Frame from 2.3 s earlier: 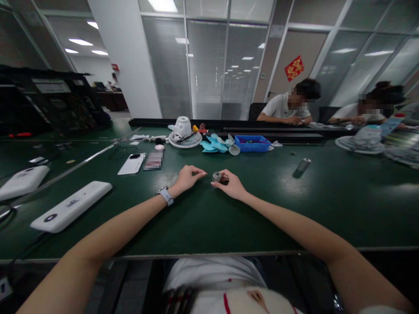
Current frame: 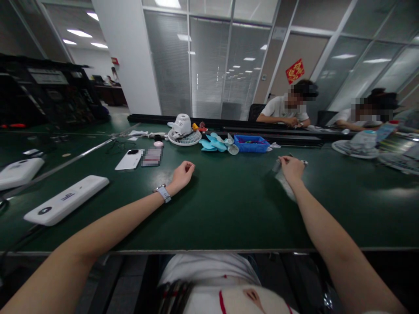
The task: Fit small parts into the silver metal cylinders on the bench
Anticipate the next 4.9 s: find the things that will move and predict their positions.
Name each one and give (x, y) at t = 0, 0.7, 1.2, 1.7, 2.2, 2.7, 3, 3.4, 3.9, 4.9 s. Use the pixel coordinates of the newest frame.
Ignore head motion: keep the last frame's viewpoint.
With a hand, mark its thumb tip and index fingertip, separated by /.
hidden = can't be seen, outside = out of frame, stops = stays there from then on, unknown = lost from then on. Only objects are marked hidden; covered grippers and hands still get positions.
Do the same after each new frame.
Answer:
silver metal cylinder: (277, 165) (280, 164) (280, 164) (225, 169) (216, 177) (214, 175) (249, 160) (282, 163) stops
left hand: (193, 166)/(193, 167) (194, 166)/(193, 167) (194, 167)/(195, 167) (207, 171)/(207, 165) (214, 171)/(215, 172) (203, 172)/(204, 173) (201, 174)/(202, 174) (199, 170)/(200, 170) (196, 167)/(195, 167) (197, 168)/(195, 168)
right hand: (281, 158)/(281, 158) (272, 165)/(281, 163) (273, 165)/(281, 164) (220, 175)/(223, 167) (210, 183)/(211, 174) (209, 184)/(210, 174) (241, 164)/(245, 159) (276, 166)/(286, 162) (200, 186)/(193, 182) (285, 157)/(280, 151)

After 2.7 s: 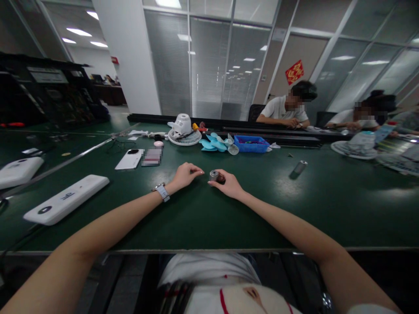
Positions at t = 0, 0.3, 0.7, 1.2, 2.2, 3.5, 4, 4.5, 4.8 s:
silver metal cylinder: (215, 175) (249, 160) (283, 164) (281, 165) (281, 165) (281, 165) (281, 165) (267, 162) (218, 178)
left hand: (204, 172)/(204, 173) (202, 174)/(203, 174) (200, 170)/(200, 170) (197, 167)/(196, 167) (198, 168)/(196, 168) (198, 169)/(197, 169) (198, 169)/(197, 169) (203, 168)/(202, 165) (216, 174)/(218, 174)
right hand: (210, 184)/(211, 174) (242, 164)/(246, 159) (276, 166)/(287, 162) (201, 186)/(194, 182) (285, 157)/(280, 151) (284, 159)/(280, 157) (277, 164)/(286, 156) (258, 161)/(263, 159) (210, 184)/(211, 177)

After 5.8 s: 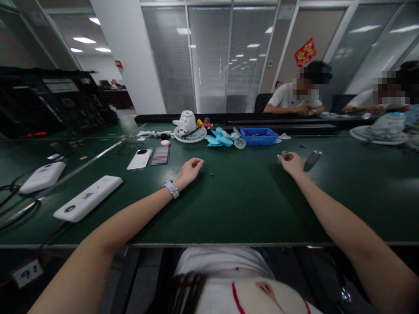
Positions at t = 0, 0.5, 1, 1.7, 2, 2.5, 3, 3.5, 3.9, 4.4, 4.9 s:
silver metal cylinder: (286, 156) (283, 158) (283, 158) (283, 158) (283, 158) (283, 158) (285, 157) (226, 169) (226, 174) (227, 169) (288, 155)
left hand: (202, 162)/(202, 162) (197, 160)/(198, 162) (198, 161)/(198, 162) (199, 161)/(199, 163) (199, 161)/(199, 163) (199, 162)/(199, 164) (200, 162)/(202, 164) (220, 172)/(223, 166) (224, 170)/(225, 169) (211, 176)/(212, 174) (210, 169)/(210, 167)
right hand: (279, 156)/(286, 154) (216, 178)/(210, 169) (256, 160)/(248, 156) (286, 149)/(282, 147) (285, 149)/(283, 146) (282, 151)/(283, 150) (277, 157)/(286, 154) (220, 176)/(221, 168) (217, 180)/(217, 172) (221, 176)/(222, 167) (280, 157)/(287, 155)

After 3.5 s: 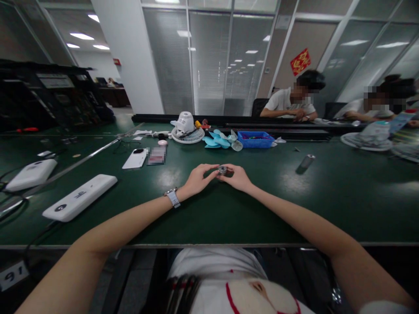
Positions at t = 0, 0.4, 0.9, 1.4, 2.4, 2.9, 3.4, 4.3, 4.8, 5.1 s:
silver metal cylinder: (223, 170) (222, 175) (224, 170) (283, 158) (280, 160) stops
left hand: (217, 173)/(220, 167) (221, 171)/(222, 170) (208, 177)/(209, 175) (207, 170)/(207, 168) (202, 166)/(200, 165) stops
right hand: (217, 177)/(218, 169) (214, 180)/(214, 172) (218, 177)/(219, 168) (275, 160)/(282, 158) (261, 156)/(251, 153) (285, 153)/(278, 150) (284, 154)/(278, 151) (280, 156)/(277, 155) (277, 160)/(284, 153) (271, 159)/(280, 159)

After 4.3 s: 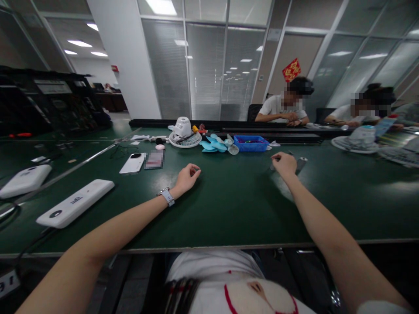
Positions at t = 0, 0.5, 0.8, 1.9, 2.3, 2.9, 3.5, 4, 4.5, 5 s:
silver metal cylinder: (273, 165) (276, 162) (274, 162) (213, 176) (238, 164) (255, 164) (270, 164) stops
left hand: (200, 171)/(198, 170) (200, 172)/(198, 169) (200, 171)/(199, 168) (207, 169)/(208, 169) (206, 177)/(206, 176) (197, 165)/(200, 169) stops
right hand: (275, 159)/(272, 158) (272, 163)/(278, 156) (266, 162)/(275, 162) (207, 183)/(215, 177) (229, 167)/(237, 165) (251, 162)/(261, 150) (210, 184)/(203, 183) (268, 157)/(261, 156) (275, 157)/(269, 156) (275, 158)/(268, 156)

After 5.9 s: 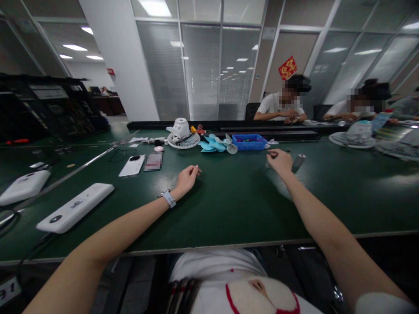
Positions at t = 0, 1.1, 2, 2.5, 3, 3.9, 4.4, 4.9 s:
silver metal cylinder: (269, 162) (223, 170) (216, 177) (264, 159) stops
left hand: (198, 166)/(200, 172) (211, 172)/(213, 168) (207, 173)/(208, 171) (202, 172)/(204, 172) (197, 168)/(198, 169) stops
right hand: (269, 155)/(269, 152) (218, 176)/(219, 168) (211, 185)/(211, 175) (256, 160)/(262, 157) (220, 174)/(218, 165) (268, 154)/(265, 151) (268, 154)/(266, 152) (264, 156)/(266, 152)

